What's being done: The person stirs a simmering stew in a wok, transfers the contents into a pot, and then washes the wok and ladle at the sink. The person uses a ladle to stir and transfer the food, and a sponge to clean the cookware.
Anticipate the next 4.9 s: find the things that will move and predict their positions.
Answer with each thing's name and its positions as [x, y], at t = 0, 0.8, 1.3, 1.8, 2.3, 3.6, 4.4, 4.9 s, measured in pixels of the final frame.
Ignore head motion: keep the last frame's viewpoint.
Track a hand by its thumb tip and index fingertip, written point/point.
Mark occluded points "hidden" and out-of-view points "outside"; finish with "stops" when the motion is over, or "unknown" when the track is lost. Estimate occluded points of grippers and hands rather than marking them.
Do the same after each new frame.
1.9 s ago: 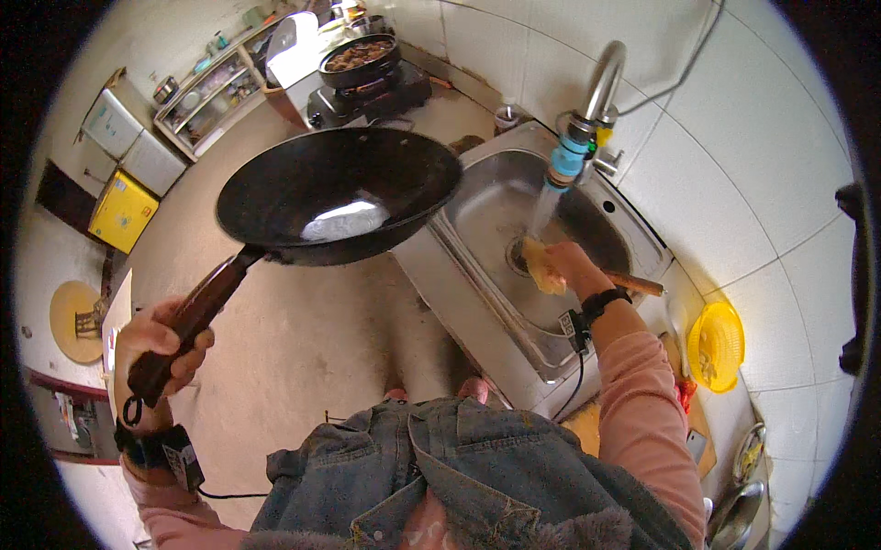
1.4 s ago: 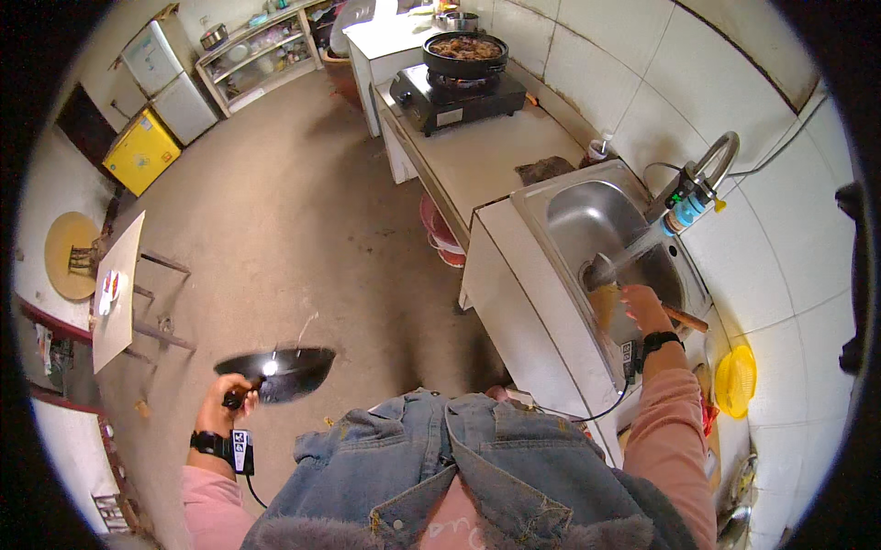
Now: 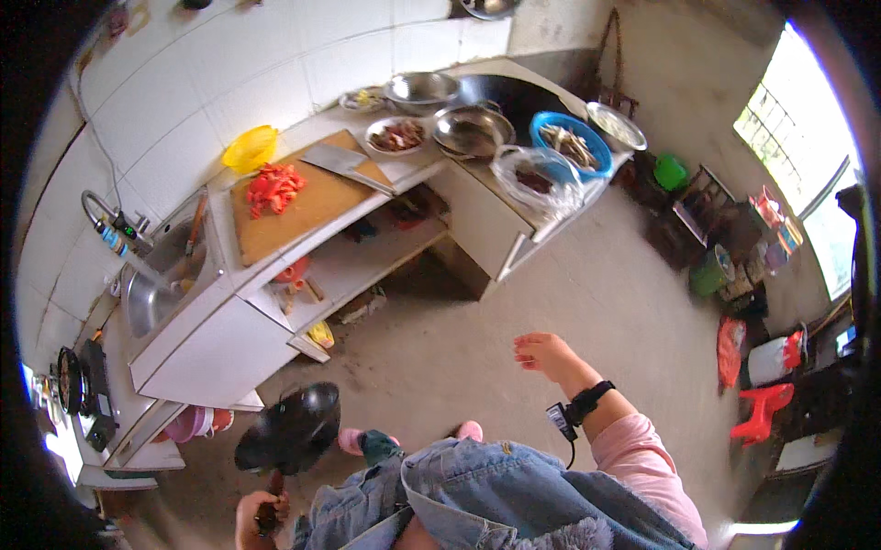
black wok with wooden handle: [289, 429] [545, 57] [527, 77] [527, 97] [526, 107] [503, 111] [503, 111] hidden
left hand: [269, 496]/[280, 494] [487, 82]/[494, 95] [523, 79]/[518, 78] [523, 109]/[520, 109] [525, 130]/[524, 132] [476, 132]/[483, 129] [214, 394]/[220, 388] [154, 413]/[155, 405]
right hand: [518, 345]/[514, 343] [642, 411]/[642, 406] [630, 402]/[631, 400] [642, 383]/[641, 383] [628, 228]/[621, 234] [630, 309]/[629, 308] [450, 324]/[443, 309] [250, 288]/[244, 286]

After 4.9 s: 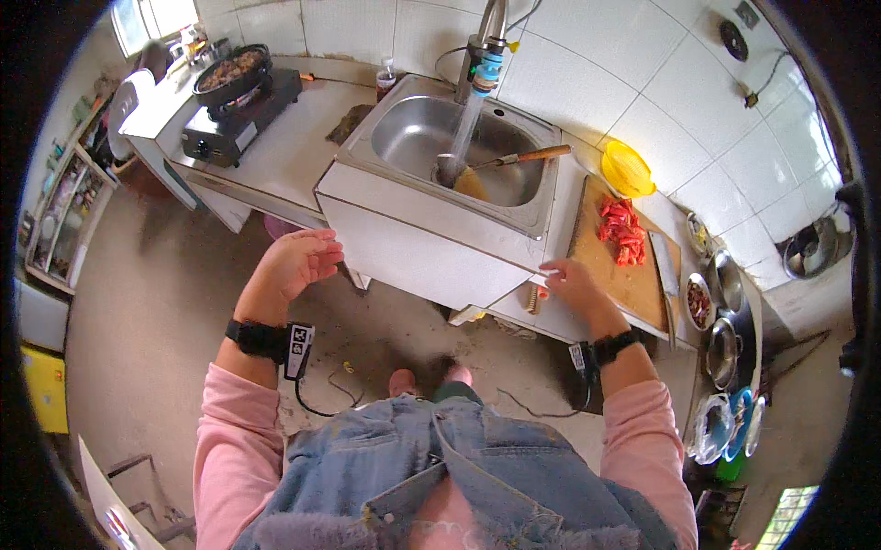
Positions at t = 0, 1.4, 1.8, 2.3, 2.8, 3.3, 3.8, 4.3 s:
yellow sponge: [471, 184] [471, 184] [471, 184] [478, 201] [450, 152] [449, 135] [479, 166] [478, 156]
metal ladle with wooden handle: [505, 161] [485, 157] [439, 149] [413, 154] [442, 157] [427, 160] [428, 157] [452, 160]
left hand: [324, 241]/[333, 234] [452, 152]/[453, 168] [448, 148]/[447, 155] [418, 159]/[412, 162] [445, 173]/[438, 172] [422, 173]/[416, 172] [427, 171]/[422, 173] [452, 174]/[456, 172]
right hand: [551, 281]/[543, 267] [485, 153]/[478, 163] [465, 166]/[461, 182] [469, 212]/[472, 212] [459, 166]/[459, 158] [452, 144]/[456, 137] [475, 161]/[475, 155] [474, 162]/[476, 158]

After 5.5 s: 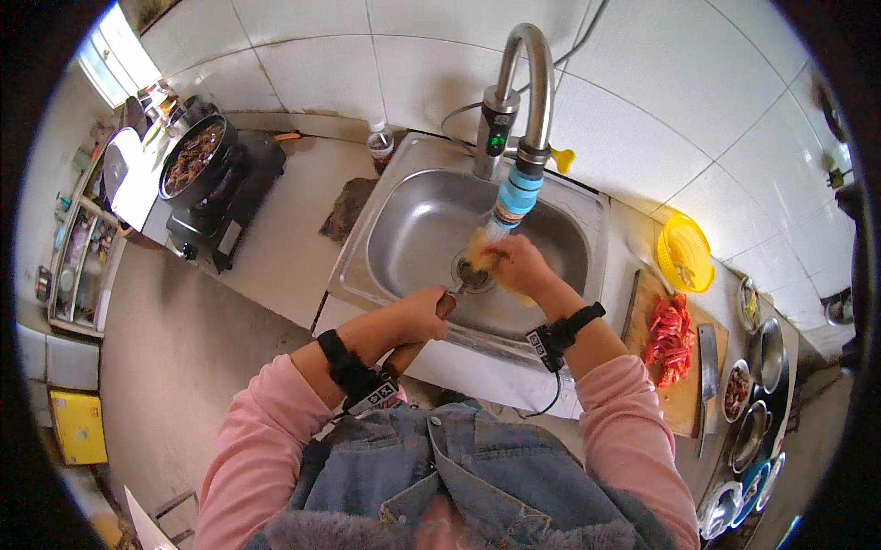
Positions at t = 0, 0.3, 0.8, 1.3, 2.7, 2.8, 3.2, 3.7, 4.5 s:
yellow sponge: [482, 252] [483, 269] [503, 265] [466, 247] [527, 306] stops
metal ladle with wooden handle: [445, 304] [456, 310] [445, 321] [423, 315] [516, 265] [514, 263] [472, 263] [412, 264] [426, 277]
metal faucet lever: hidden hidden hidden hidden hidden hidden hidden [531, 142] [534, 191]
left hand: [442, 333]/[443, 313] [443, 342]/[451, 315] [420, 358]/[435, 326] [397, 363]/[417, 317] [506, 221]/[507, 216] [509, 217]/[512, 216] [482, 239]/[492, 253] [418, 272]/[411, 283] [432, 272]/[436, 288]
right hand: [499, 263]/[485, 254] [494, 287]/[476, 277] [507, 278]/[496, 266] [470, 255]/[462, 245] [501, 241]/[496, 243] [509, 238]/[501, 242] [485, 257]/[472, 260] [544, 158]/[535, 131] [538, 215]/[531, 194]

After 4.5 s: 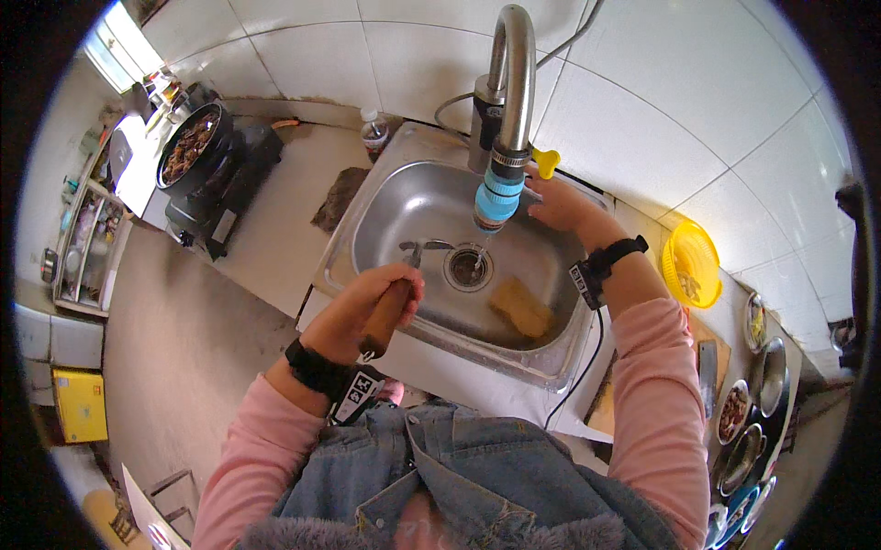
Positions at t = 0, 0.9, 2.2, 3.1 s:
metal ladle with wooden handle: [403, 279] [442, 326] outside [747, 539]
metal faucet lever: [530, 190] [501, 164] stops
left hand: [410, 274]/[413, 291] [441, 332]/[464, 329] [631, 488]/[631, 487] [694, 401]/[695, 399]
right hand: [535, 214]/[530, 191] [441, 296]/[431, 304] outside outside

